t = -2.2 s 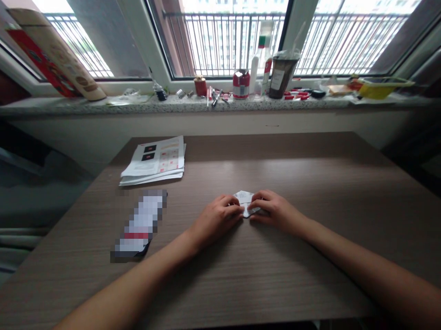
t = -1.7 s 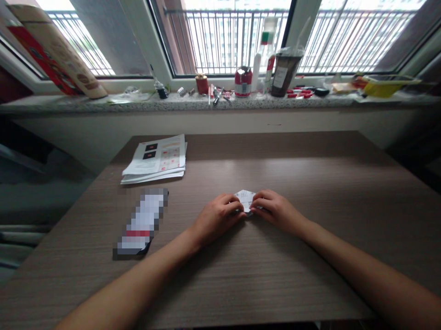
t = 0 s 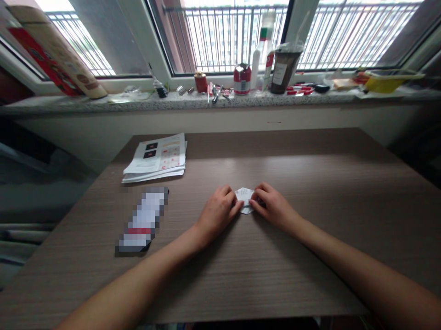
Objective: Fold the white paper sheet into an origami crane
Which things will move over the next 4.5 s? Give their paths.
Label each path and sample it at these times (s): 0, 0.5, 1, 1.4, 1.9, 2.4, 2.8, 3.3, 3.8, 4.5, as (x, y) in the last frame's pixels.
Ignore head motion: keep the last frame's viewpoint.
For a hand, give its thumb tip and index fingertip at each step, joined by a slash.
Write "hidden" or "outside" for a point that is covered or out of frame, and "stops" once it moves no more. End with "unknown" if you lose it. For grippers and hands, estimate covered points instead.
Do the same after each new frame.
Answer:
folded white paper: (245, 200) (245, 200) (244, 200) (244, 200) (245, 200) (246, 200) (248, 202) (249, 208) stops
left hand: (242, 202)/(237, 205) (241, 201)/(237, 206) (242, 201)/(237, 206) (242, 202)/(238, 203) (235, 208)/(244, 206) (234, 216)/(245, 207) (240, 228)/(252, 212) (249, 237)/(256, 213) (249, 236)/(258, 213) (248, 227)/(253, 207)
right hand: (251, 201)/(253, 203) (251, 201)/(253, 202) (250, 203)/(246, 205) (252, 212)/(244, 207) (252, 221)/(245, 208) (261, 224)/(250, 205) (268, 217)/(257, 198) (257, 200)/(257, 200) (253, 184)/(256, 187) (254, 204)/(255, 204)

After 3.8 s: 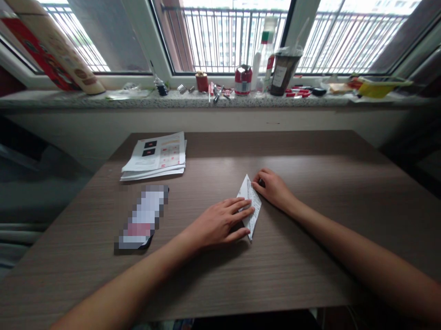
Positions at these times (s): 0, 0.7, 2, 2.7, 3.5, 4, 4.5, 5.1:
folded white paper: (249, 207) (248, 205) (245, 199) stops
left hand: (250, 233)/(258, 211) (249, 224)/(254, 206) (243, 216)/(249, 206) (245, 212)/(246, 211) (246, 203)/(245, 206) (245, 203)/(247, 201) (241, 212)/(250, 206) (241, 215)/(250, 206)
right hand: (253, 183)/(255, 186) (254, 203)/(255, 202) (253, 211)/(251, 208) (254, 208)/(252, 209) (252, 202)/(255, 204) stops

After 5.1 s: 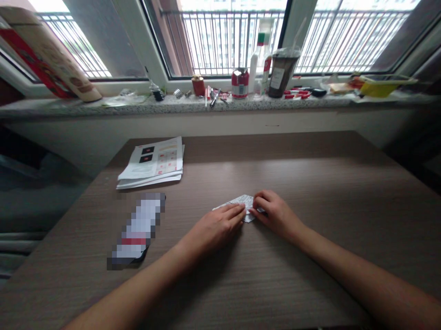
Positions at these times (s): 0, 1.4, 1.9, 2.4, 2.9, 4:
left hand: (240, 224)/(249, 214) (247, 232)/(252, 214) (250, 230)/(255, 212) (251, 229)/(255, 212) (250, 231)/(255, 212) (247, 231)/(252, 217)
right hand: (251, 209)/(253, 211) (270, 217)/(261, 201) (254, 200)/(245, 192) (252, 201)/(253, 200) (257, 217)/(260, 216) (260, 225)/(250, 208)

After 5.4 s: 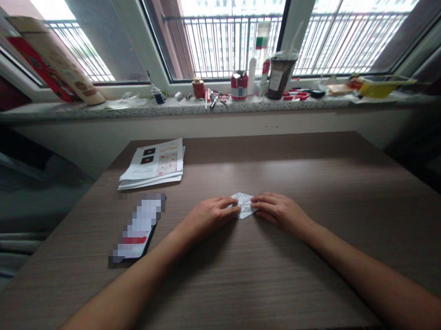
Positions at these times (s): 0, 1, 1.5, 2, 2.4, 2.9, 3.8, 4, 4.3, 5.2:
left hand: (234, 215)/(241, 211) (230, 203)/(233, 199) (237, 211)/(242, 206) (239, 217)/(242, 212) (241, 216)/(242, 215) (241, 209)/(239, 212) (240, 206)/(238, 208) (241, 207)/(240, 206) (239, 215)/(247, 209) (237, 222)/(246, 210)
right hand: (257, 212)/(250, 208) (262, 200)/(260, 200) (262, 196)/(260, 198) (256, 218)/(250, 215) (254, 215)/(251, 215) (252, 209)/(254, 212) (251, 210)/(250, 211) (252, 212)/(250, 211) (252, 212)/(249, 209) (259, 222)/(248, 209)

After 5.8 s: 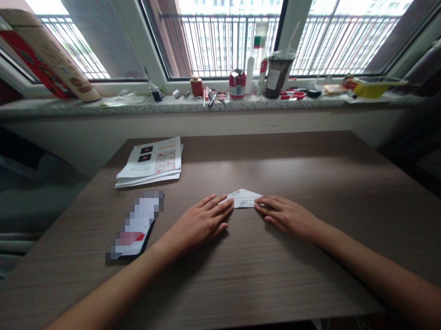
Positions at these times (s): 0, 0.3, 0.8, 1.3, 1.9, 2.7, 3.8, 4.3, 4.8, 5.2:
folded white paper: (243, 199) (245, 197) (251, 204) (247, 201) stops
left hand: (228, 226)/(237, 207) (242, 233)/(247, 210) (245, 222)/(248, 209) (245, 217)/(244, 202) (243, 215)/(247, 208) (244, 208)/(244, 208) (243, 208)/(243, 209) (244, 203)/(244, 207) (244, 201)/(241, 206) (244, 202)/(245, 200)
right hand: (267, 219)/(254, 208) (263, 223)/(253, 208) (260, 224)/(249, 219) (258, 213)/(248, 206) (254, 211)/(250, 207) (253, 208)/(252, 208) (252, 207)/(252, 208) (252, 203)/(253, 205) stops

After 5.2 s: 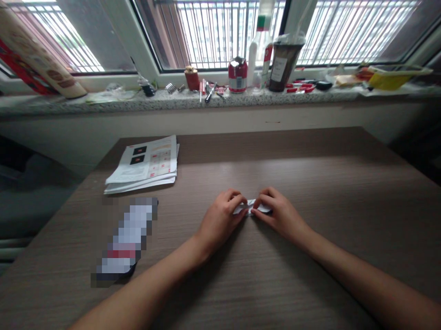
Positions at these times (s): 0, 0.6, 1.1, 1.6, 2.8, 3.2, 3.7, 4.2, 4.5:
left hand: (246, 209)/(247, 208) (237, 226)/(248, 215) (239, 231)/(248, 214) (236, 237)/(247, 213) (241, 242)/(251, 214) (239, 240)/(251, 216) (222, 238)/(238, 221) (231, 236)/(238, 221) (239, 247)/(249, 222)
right hand: (254, 210)/(256, 210) (263, 227)/(252, 218) (261, 235)/(251, 214) (261, 235)/(250, 214) (266, 230)/(252, 216) (266, 229)/(251, 216) (274, 229)/(258, 216) (273, 227)/(258, 215) (267, 224)/(256, 202)

